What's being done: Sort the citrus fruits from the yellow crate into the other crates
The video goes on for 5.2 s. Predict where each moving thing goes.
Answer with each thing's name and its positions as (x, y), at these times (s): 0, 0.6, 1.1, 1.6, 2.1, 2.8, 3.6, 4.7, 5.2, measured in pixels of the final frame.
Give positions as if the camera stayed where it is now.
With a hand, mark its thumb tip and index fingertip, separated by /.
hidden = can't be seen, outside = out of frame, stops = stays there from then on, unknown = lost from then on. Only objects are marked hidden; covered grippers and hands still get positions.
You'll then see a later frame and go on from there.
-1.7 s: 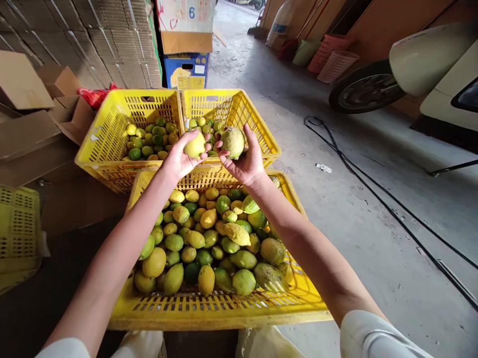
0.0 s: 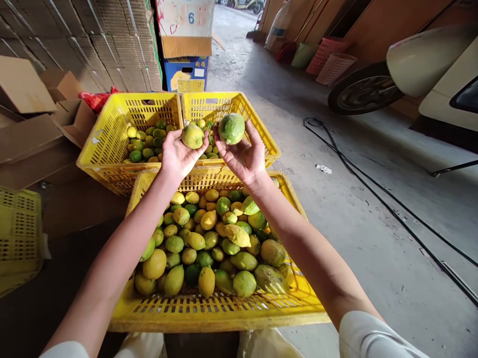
round yellow-green lemon: (192, 136) (194, 134) (192, 136) (188, 137) (186, 135) (191, 139) (197, 147) (202, 143) (202, 141)
large mottled green lemon: (232, 129) (234, 134) (233, 134) (235, 138) (228, 138) (228, 136) (236, 138) (233, 130) (233, 133)
left hand: (182, 124)/(190, 119) (183, 124)/(196, 116) (182, 124)/(193, 118) (183, 119)/(192, 113) (179, 112)/(190, 114) (180, 110)/(197, 114) (200, 125)/(203, 124) (202, 131)/(203, 120) (211, 138)/(199, 115)
right hand: (242, 117)/(234, 119) (249, 120)/(236, 120) (245, 118)/(234, 118) (242, 117)/(231, 121) (233, 120)/(228, 119) (237, 118)/(223, 123) (237, 119)/(234, 123) (245, 115)/(236, 116) (248, 117)/(235, 117)

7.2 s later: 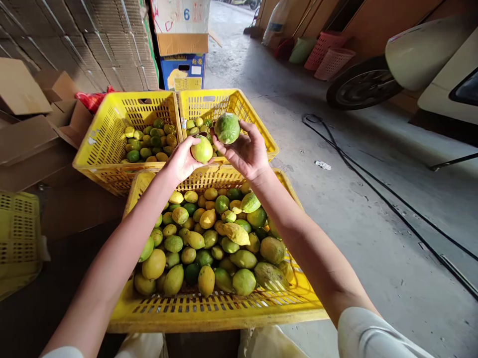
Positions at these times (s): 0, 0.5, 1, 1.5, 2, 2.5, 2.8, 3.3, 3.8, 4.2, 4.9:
round yellow-green lemon: (202, 149) (196, 150) (185, 143) (182, 141) (193, 146) (195, 144) (193, 150) (178, 140) (169, 161) (179, 150) (154, 176)
large mottled green lemon: (227, 128) (231, 134) (236, 141) (239, 138) (230, 139) (236, 143) (230, 141) (233, 134) (229, 159) (225, 154) (209, 158)
left hand: (203, 136)/(201, 136) (203, 136)/(203, 133) (183, 122)/(192, 128) (183, 121)/(187, 128) (193, 132)/(197, 134) (188, 134)/(196, 128) (196, 136)/(194, 137) (167, 130)/(178, 124) (163, 148)/(169, 143) (178, 138)/(180, 137) (142, 168)/(143, 162)
right hand: (239, 116)/(229, 118) (241, 121)/(230, 120) (239, 124)/(234, 126) (248, 119)/(238, 124) (243, 127)/(233, 127) (247, 126)/(235, 129) (235, 127)/(231, 127) (243, 123)/(234, 122) (237, 154)/(228, 146) (230, 143)/(222, 143) (215, 151)/(209, 148)

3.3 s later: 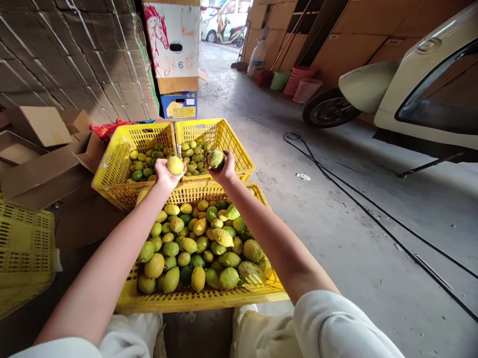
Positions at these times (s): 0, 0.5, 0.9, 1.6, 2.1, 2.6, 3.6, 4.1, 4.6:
round yellow-green lemon: (175, 165) (168, 181) (176, 173) (157, 192) (154, 194) (193, 171) hidden hidden hidden
large mottled green lemon: (216, 159) (215, 177) (211, 174) (200, 177) hidden hidden hidden hidden hidden
oval green-yellow lemon: (233, 212) (233, 212) (233, 212) (233, 212) (233, 212) (233, 212) (236, 215) (233, 202) (236, 195)
left hand: (167, 159)/(175, 154) (164, 171)/(168, 168) (175, 164)/(176, 164) (147, 186)/(149, 182) (148, 193)/(150, 185) (179, 170)/(191, 164) (180, 209)/(174, 211) (212, 226)/(203, 220) (231, 232)/(221, 223)
right hand: (223, 151)/(215, 150) (221, 173)/(214, 168) (215, 166)/(208, 166) (204, 172)/(200, 169) (204, 165)/(200, 166) (248, 176)/(248, 187) (222, 213)/(222, 205) (223, 192)/(225, 196) (235, 177)/(234, 182)

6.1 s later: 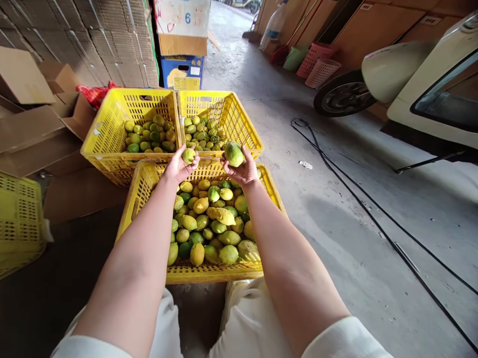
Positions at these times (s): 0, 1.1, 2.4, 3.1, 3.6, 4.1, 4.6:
oval green-yellow lemon: (234, 154) (234, 157) (236, 157) (241, 156) (244, 157) (232, 161) (222, 157)
small yellow lemon: (188, 155) (187, 159) (190, 170) (182, 154) (178, 155) (187, 155) (199, 154)
left hand: (186, 147)/(192, 146) (183, 152)/(188, 147) (197, 161)/(199, 158) (175, 150)/(178, 140) (171, 146)/(179, 145) (188, 144)/(190, 146) (191, 149)/(200, 141)
right hand: (237, 147)/(229, 146) (242, 147)/(234, 147) (244, 145)/(236, 147) (249, 152)/(242, 145) (253, 146)/(244, 144) (231, 147)/(229, 145) (227, 154)/(227, 145)

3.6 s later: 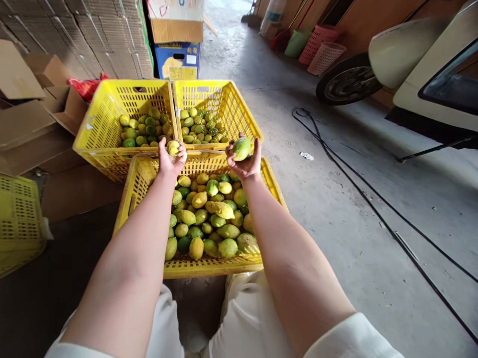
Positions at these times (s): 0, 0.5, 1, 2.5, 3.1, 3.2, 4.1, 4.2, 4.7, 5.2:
oval green-yellow lemon: (242, 148) (229, 154) (219, 150) (229, 144) (226, 148) (231, 150) (227, 156) (228, 154) (226, 161) (225, 158)
small yellow lemon: (173, 148) (183, 149) (195, 147) (191, 143) (190, 146) (189, 152) (195, 155) (196, 153) (189, 154) (186, 156)
left hand: (166, 139)/(174, 138) (183, 137)/(185, 138) (187, 142)/(196, 133) (188, 137)/(192, 136) (188, 137)/(193, 137) (192, 140)/(193, 142) (190, 147)/(197, 145) (190, 147)/(194, 144) (187, 141)/(189, 145) (191, 144)/(189, 143)
right hand: (251, 137)/(242, 135) (229, 138)/(226, 136) (225, 146)/(224, 136) (236, 139)/(229, 136) (231, 140)/(226, 137) (232, 136)/(224, 138) (228, 142)/(221, 143) (231, 143)/(221, 141) (220, 146)/(221, 149) (223, 142)/(221, 145)

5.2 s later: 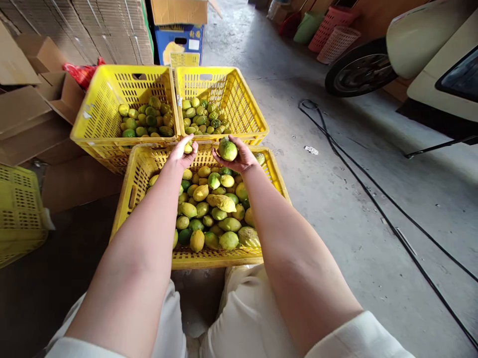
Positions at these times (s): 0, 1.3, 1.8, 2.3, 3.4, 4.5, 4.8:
small yellow lemon: (187, 147) (198, 142) (202, 146) (196, 152) (196, 141) (199, 145) (200, 145)
left hand: (193, 135)/(190, 134) (199, 134)/(201, 132) (199, 139)/(202, 136) (203, 142)/(201, 143) (194, 133)/(193, 131) (203, 135)/(202, 138) (201, 134)/(199, 136)
right hand: (226, 133)/(224, 137) (232, 132)/(227, 135) (235, 139)/(225, 134) (236, 134)/(229, 136) (238, 134)/(232, 129) (240, 130)/(229, 130) (234, 128)/(230, 131)

